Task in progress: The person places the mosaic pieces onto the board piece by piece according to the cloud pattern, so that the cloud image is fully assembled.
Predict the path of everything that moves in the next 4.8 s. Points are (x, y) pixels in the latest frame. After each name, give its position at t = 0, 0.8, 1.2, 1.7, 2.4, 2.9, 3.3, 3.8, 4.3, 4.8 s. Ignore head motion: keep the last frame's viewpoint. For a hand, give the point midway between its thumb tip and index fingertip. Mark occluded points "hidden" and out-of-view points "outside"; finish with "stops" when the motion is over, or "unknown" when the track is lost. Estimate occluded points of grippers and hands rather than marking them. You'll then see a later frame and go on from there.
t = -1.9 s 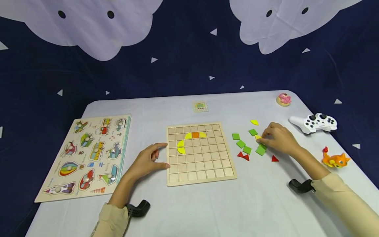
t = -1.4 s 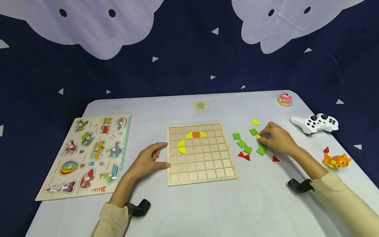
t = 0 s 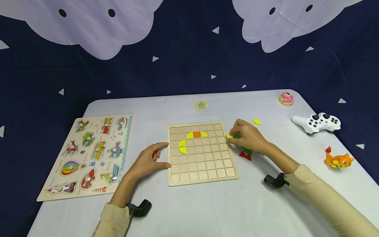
yellow quarter-circle tile: (229, 136) (214, 139) stops
right hand: (230, 140) (214, 141) (213, 141) (213, 142) (214, 141) (235, 123) (255, 119) (257, 120) (259, 122) (254, 121)

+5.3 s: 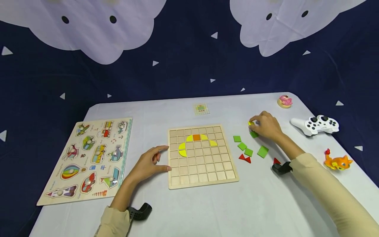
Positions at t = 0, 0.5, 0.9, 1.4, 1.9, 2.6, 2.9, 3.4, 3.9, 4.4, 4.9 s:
yellow quarter-circle tile: (250, 123) (251, 123) (251, 124) (247, 124) (228, 138) (217, 149) stops
right hand: (251, 123) (254, 124) (254, 125) (249, 125) (230, 140) (218, 151) (217, 152) (217, 151) (219, 148) (237, 138) (238, 140)

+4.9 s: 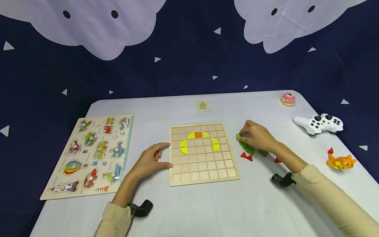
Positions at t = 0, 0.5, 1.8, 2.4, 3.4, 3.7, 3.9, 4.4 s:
green square tile: (239, 137) (237, 136) (203, 140) (192, 143) stops
right hand: (240, 138) (238, 138) (203, 143) (193, 144) (193, 144) (209, 138) (225, 135) (254, 133)

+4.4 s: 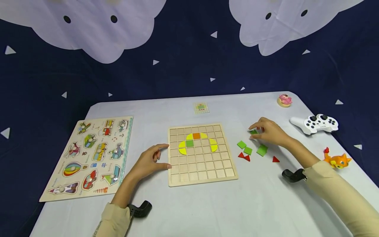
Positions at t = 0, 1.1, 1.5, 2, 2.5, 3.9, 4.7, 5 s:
green square tile: (253, 132) (254, 134) (242, 134) (224, 135) (211, 139) (197, 142) stops
right hand: (251, 134) (256, 136) (245, 136) (226, 137) (213, 141) (200, 143) (238, 144) (243, 146)

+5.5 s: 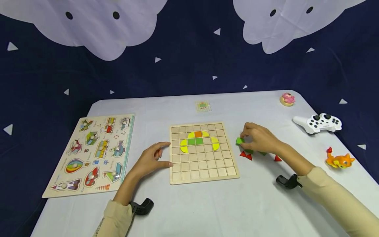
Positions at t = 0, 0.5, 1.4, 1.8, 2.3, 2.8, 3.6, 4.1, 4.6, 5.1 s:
green square tile: (240, 141) (225, 139) (207, 139) stops
green square tile: (249, 151) (249, 151) hidden hidden hidden hidden (248, 148) (234, 147) (214, 147) (197, 148)
right hand: (242, 144) (227, 142) (209, 141) (208, 142) (213, 139) (242, 145) (250, 150) (235, 149) (215, 148) (199, 149)

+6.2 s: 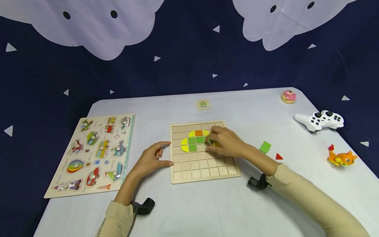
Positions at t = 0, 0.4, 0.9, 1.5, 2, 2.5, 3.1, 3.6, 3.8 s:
green square tile: (264, 149) (264, 149) (265, 148) (265, 148) (265, 148) (253, 146) (230, 145) (213, 145) (208, 146)
right hand: (206, 147) (236, 145) (256, 146) (267, 150) (266, 151) (255, 147) (231, 146) (214, 147) (209, 148)

